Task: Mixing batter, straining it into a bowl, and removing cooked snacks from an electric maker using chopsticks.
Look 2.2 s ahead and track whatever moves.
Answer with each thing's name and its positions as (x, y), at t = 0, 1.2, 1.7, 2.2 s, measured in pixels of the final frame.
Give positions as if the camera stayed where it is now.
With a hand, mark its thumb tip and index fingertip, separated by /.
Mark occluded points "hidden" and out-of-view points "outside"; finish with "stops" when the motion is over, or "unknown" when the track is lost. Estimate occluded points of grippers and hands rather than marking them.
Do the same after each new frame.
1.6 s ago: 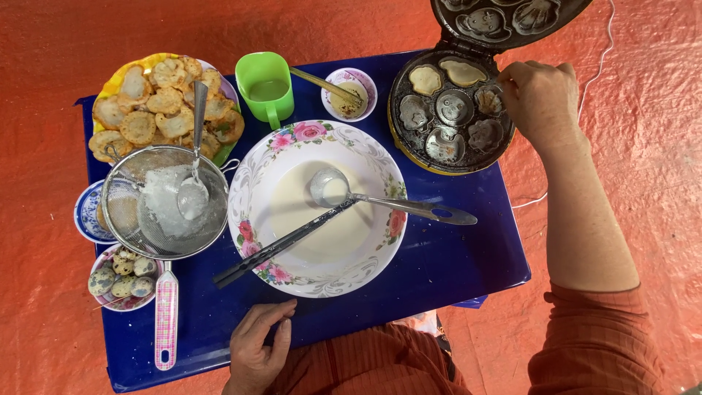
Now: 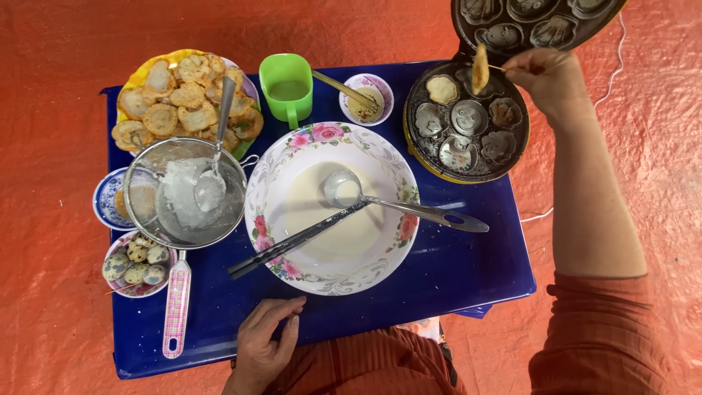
golden cooked snack: (479, 69) (179, 47) (189, 108) (189, 108)
thin wooden pick: (496, 68) (188, 31) (202, 84) (205, 80)
right hand: (505, 74)/(505, 65) (202, 21)/(194, 25) (213, 84)/(207, 83) (208, 78)/(207, 78)

